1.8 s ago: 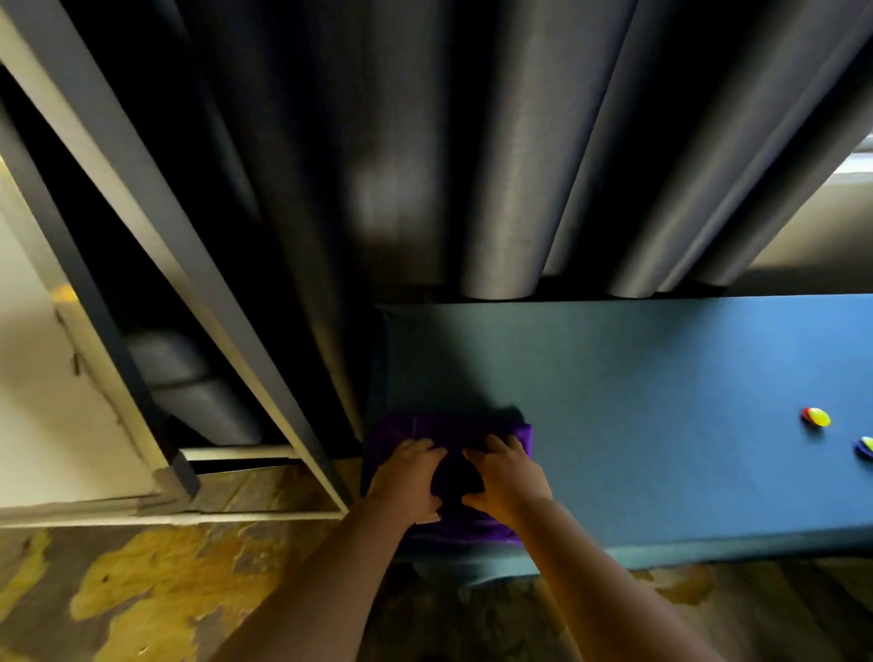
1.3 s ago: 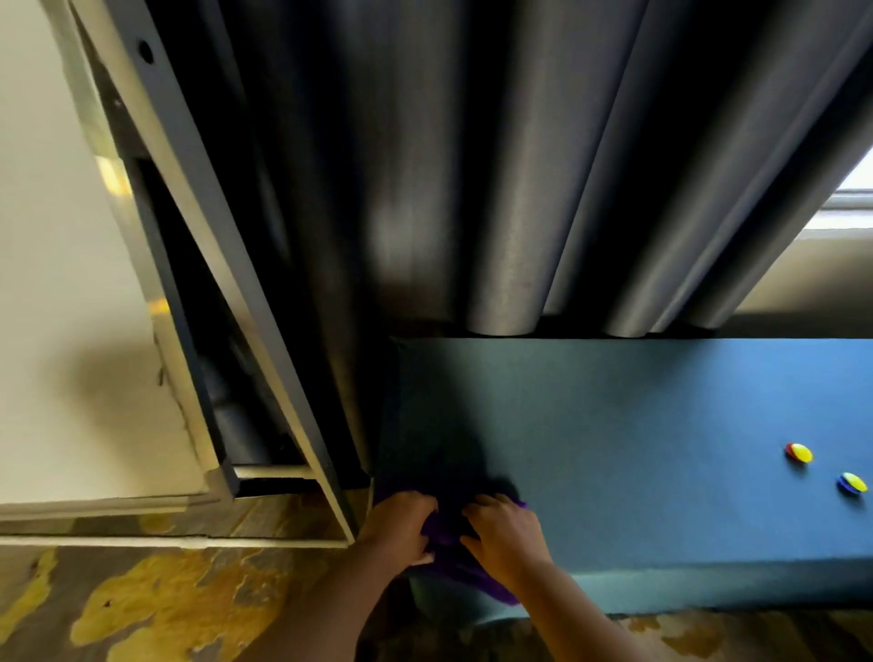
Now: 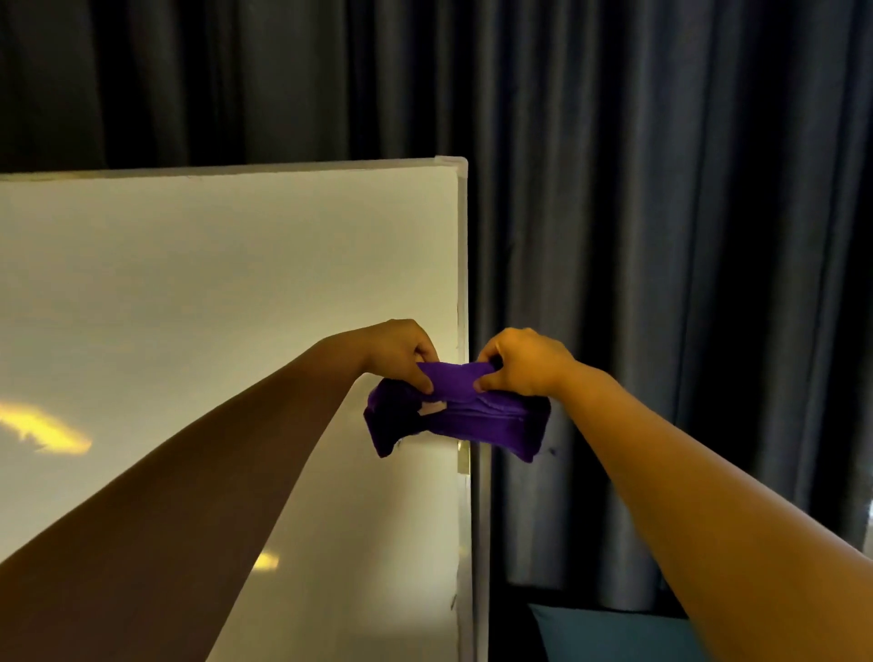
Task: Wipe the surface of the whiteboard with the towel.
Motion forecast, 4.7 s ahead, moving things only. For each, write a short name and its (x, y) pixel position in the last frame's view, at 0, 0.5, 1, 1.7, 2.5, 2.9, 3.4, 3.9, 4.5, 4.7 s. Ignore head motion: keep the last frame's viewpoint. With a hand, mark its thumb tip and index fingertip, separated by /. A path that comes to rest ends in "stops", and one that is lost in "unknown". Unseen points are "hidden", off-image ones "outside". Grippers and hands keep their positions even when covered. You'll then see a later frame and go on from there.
purple towel: (458, 407) (448, 376) (452, 290) (429, 346) (437, 351) (440, 282) (441, 276) (437, 366) (439, 276) (442, 257)
left hand: (431, 386)/(439, 372) (420, 355)/(428, 342) (438, 282)/(443, 264) (404, 317)/(394, 289) (404, 357)/(395, 331) (402, 321)/(397, 300) (401, 287)/(389, 251) (405, 322)/(390, 286) (392, 308)/(385, 271) (386, 293)/(380, 253)
right hand: (469, 381)/(475, 371) (462, 349)/(466, 340) (477, 285)/(479, 269) (429, 333)/(467, 299) (446, 323)/(473, 295) (446, 255)/(471, 230) (449, 255)/(470, 235) (450, 340)/(475, 317) (445, 246)/(469, 227) (442, 228)/(468, 209)

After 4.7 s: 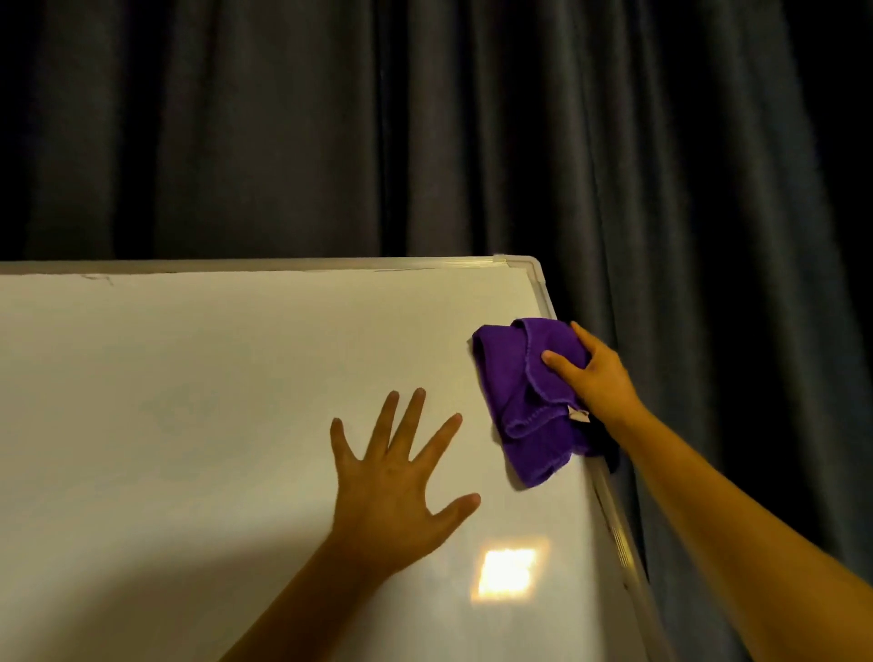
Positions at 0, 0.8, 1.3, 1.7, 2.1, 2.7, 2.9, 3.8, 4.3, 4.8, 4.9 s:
purple towel: (535, 396) (501, 294) (458, 305) (429, 303) (399, 302) (305, 305) (315, 304) (163, 318) outside outside outside
left hand: (470, 482)/(447, 399) (421, 377)/(389, 310) (367, 376)/(342, 312) (293, 283)/(279, 240) (236, 274)/(229, 251) (173, 271)/(159, 250) (103, 278)/(103, 263) outside outside outside outside
right hand: (542, 350)/(570, 318) (495, 255)/(524, 219) (409, 263)/(426, 245) (372, 260)/(391, 242) (340, 257)/(360, 233) (218, 272)/(253, 232) (240, 268)/(277, 235) (88, 286)/(133, 235) outside outside outside

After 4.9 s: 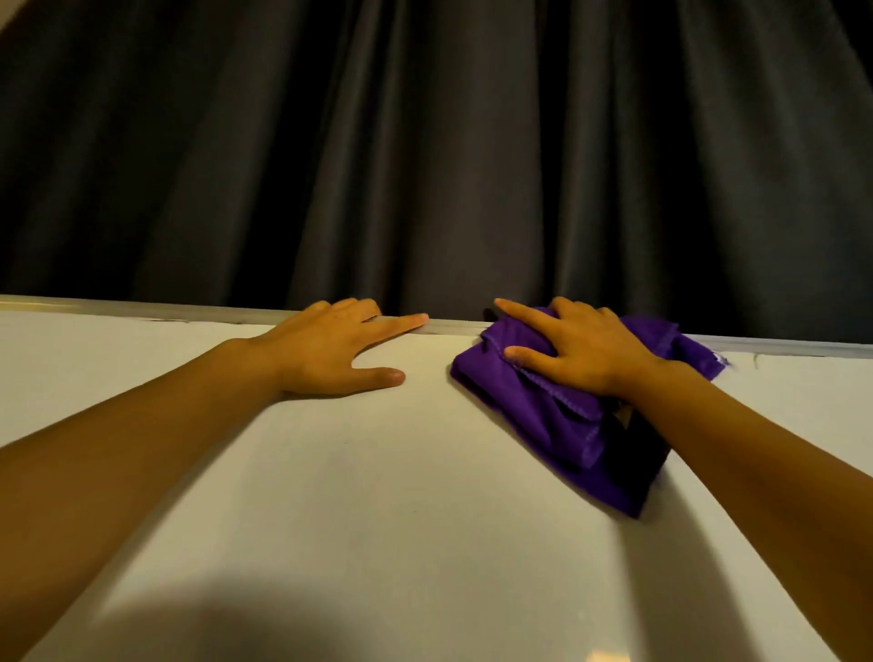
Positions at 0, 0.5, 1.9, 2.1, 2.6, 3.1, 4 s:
purple towel: (584, 404) (597, 411) (361, 384) (357, 388) (204, 392) (122, 389) outside
left hand: (401, 373)/(422, 306) (328, 374)/(347, 308) (205, 362)/(232, 286) (181, 364)/(214, 289) (52, 352)/(103, 293) outside outside
right hand: (513, 353)/(497, 297) (523, 359)/(512, 304) (284, 342)/(306, 271) (280, 345)/(301, 272) (127, 345)/(170, 278) (72, 346)/(105, 273) outside

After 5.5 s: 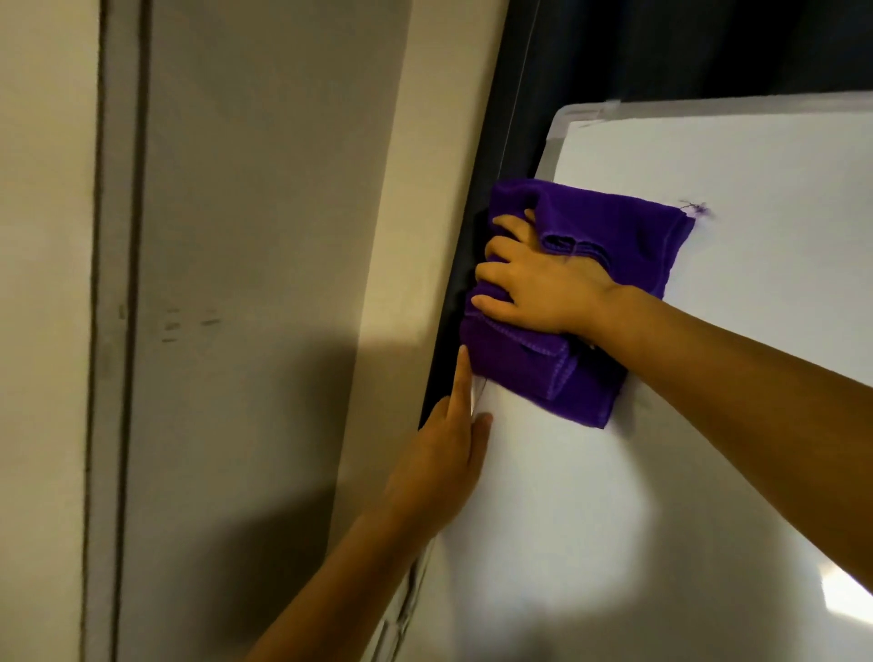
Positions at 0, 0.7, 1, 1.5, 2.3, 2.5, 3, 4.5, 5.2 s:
purple towel: (570, 298) (552, 338) (539, 393) (529, 452) (531, 541) (537, 546) (529, 561) outside outside
left hand: (491, 413)/(464, 347) (484, 440)/(442, 366) (468, 488)/(429, 401) (418, 616)/(383, 544) (494, 485)/(450, 395) (562, 517)/(501, 422) (558, 597)/(513, 492) outside/(353, 651) outside/(420, 642)
right hand: (475, 304)/(483, 281) (455, 338)/(465, 315) (436, 402)/(455, 378) (443, 458)/(458, 422) (439, 474)/(427, 404) (472, 404)/(447, 359) (453, 375)/(463, 349) (402, 533)/(414, 460) (393, 520)/(414, 453)

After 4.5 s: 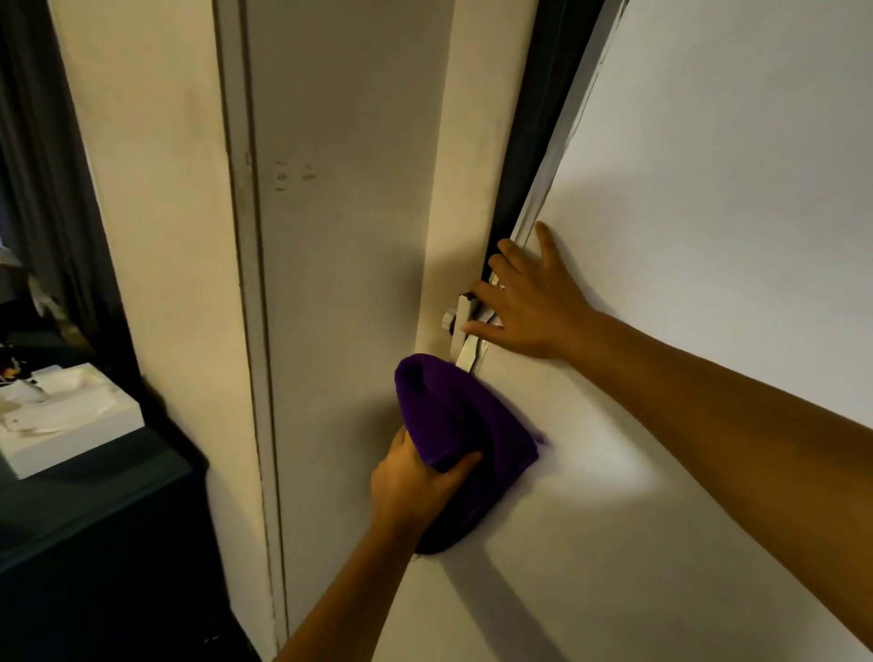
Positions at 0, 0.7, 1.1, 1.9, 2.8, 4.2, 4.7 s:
purple towel: (461, 448) (475, 442) (468, 468) (411, 613) (390, 659) outside outside
left hand: (479, 451)/(432, 412) (465, 409)/(480, 381) (477, 449)/(448, 392) (430, 592)/(387, 519) (391, 637)/(385, 573) outside outside
right hand: (467, 322)/(478, 279) (460, 314)/(478, 275) (463, 316)/(478, 275) (425, 456)/(434, 387) (414, 505)/(418, 427) (445, 532)/(446, 459) outside/(633, 579)

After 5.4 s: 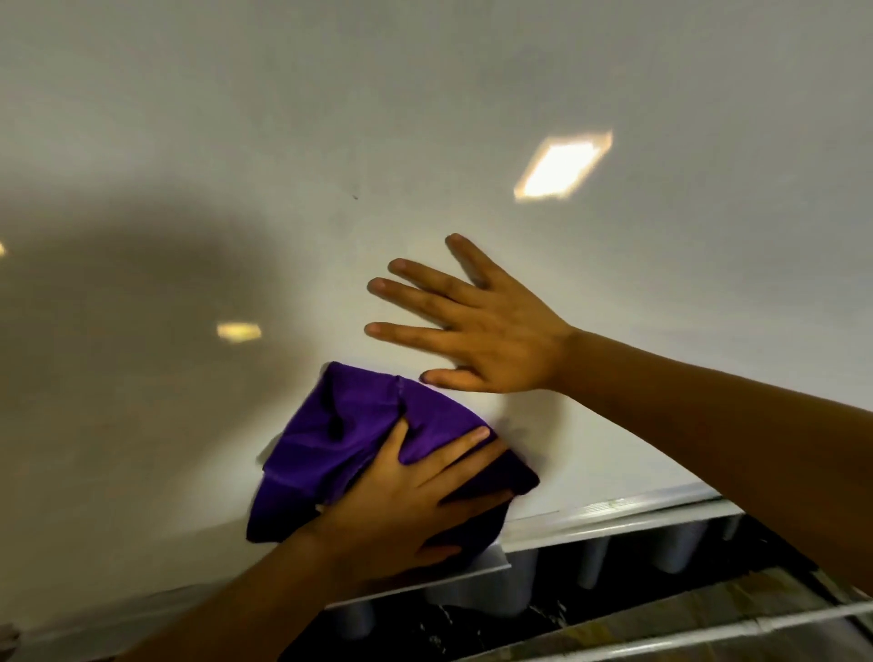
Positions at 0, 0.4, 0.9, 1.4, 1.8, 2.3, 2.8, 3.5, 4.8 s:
purple towel: (389, 467) (460, 450) (561, 448) (638, 443) (652, 444) (775, 421) (780, 424) outside outside
left hand: (460, 545)/(505, 467) (531, 534)/(579, 461) (633, 522)/(678, 451) (711, 499)/(750, 424) (724, 503)/(758, 429) (848, 468)/outside (838, 490)/(868, 411) outside outside
right hand: (416, 367)/(374, 304) (499, 345)/(458, 288) (608, 318)/(576, 258) (666, 329)/(638, 270) (735, 319)/(703, 266) (812, 307)/(785, 260) outside outside outside

